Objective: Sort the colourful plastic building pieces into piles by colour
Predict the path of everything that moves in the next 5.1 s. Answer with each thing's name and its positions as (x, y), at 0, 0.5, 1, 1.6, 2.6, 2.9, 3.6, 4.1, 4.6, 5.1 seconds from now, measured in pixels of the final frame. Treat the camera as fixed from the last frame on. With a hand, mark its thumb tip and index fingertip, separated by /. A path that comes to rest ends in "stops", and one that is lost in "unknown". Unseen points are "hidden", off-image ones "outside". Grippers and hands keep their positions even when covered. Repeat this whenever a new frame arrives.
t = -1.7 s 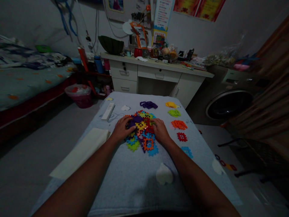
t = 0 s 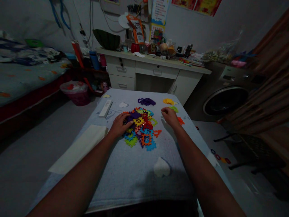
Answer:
red square piece: (148, 125) (147, 125) (150, 121) (174, 122) (177, 131) (178, 132) (178, 132) (178, 132) (177, 131) (180, 134)
blue square piece: (183, 146) (183, 146) (183, 146) (183, 146) (183, 146) (182, 145) (181, 137) (184, 143) (184, 148) (184, 148)
right hand: (163, 113)/(161, 112) (147, 129)/(148, 126) (154, 119)/(152, 120) (177, 119)/(174, 118) (178, 136)/(177, 131) (182, 149)/(180, 141) (179, 142)/(179, 136) (184, 149)/(183, 141) (178, 137)/(178, 130) (179, 128)/(179, 121)

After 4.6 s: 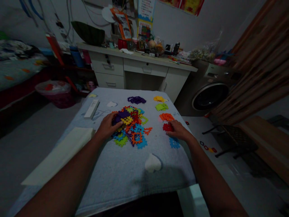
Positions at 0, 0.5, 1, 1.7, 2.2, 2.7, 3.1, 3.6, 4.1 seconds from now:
blue lattice square piece: (138, 129) (138, 129) (138, 129) (137, 129) (142, 127) (171, 134) (175, 141) stops
left hand: (122, 122)/(120, 113) (122, 122)/(120, 113) (120, 120)/(119, 113) (123, 124)/(119, 114) (139, 148)/(135, 125) (139, 143)/(136, 127) (131, 134)/(128, 123) (120, 126)/(118, 119) (116, 125)/(114, 118)
right hand: (168, 133)/(168, 126) (169, 124)/(169, 117) (166, 120)/(166, 113) (141, 130)/(139, 127) (146, 126)/(146, 124) (173, 130)/(171, 130) (176, 142)/(174, 136) (176, 149)/(172, 137) (166, 132)/(168, 125)

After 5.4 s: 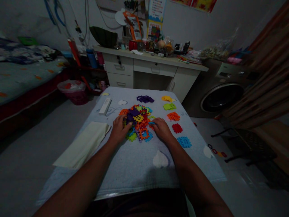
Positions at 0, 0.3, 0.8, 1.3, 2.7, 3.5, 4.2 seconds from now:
blue square frame piece: (152, 123) (171, 123) (185, 139) stops
yellow square piece: (138, 118) (138, 118) (138, 118) (138, 118) (139, 119) (145, 116) (150, 116)
right hand: (153, 125)/(150, 124) (170, 121)/(168, 116) (185, 136)/(181, 134) (182, 140)/(181, 136) (142, 124)/(139, 120) (149, 117)/(147, 117) (154, 114)/(153, 112)

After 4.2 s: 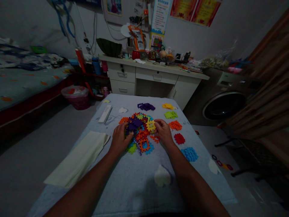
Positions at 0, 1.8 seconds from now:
yellow square piece: (151, 126) (169, 106)
right hand: (155, 123)/(154, 121) (176, 103)/(176, 103)

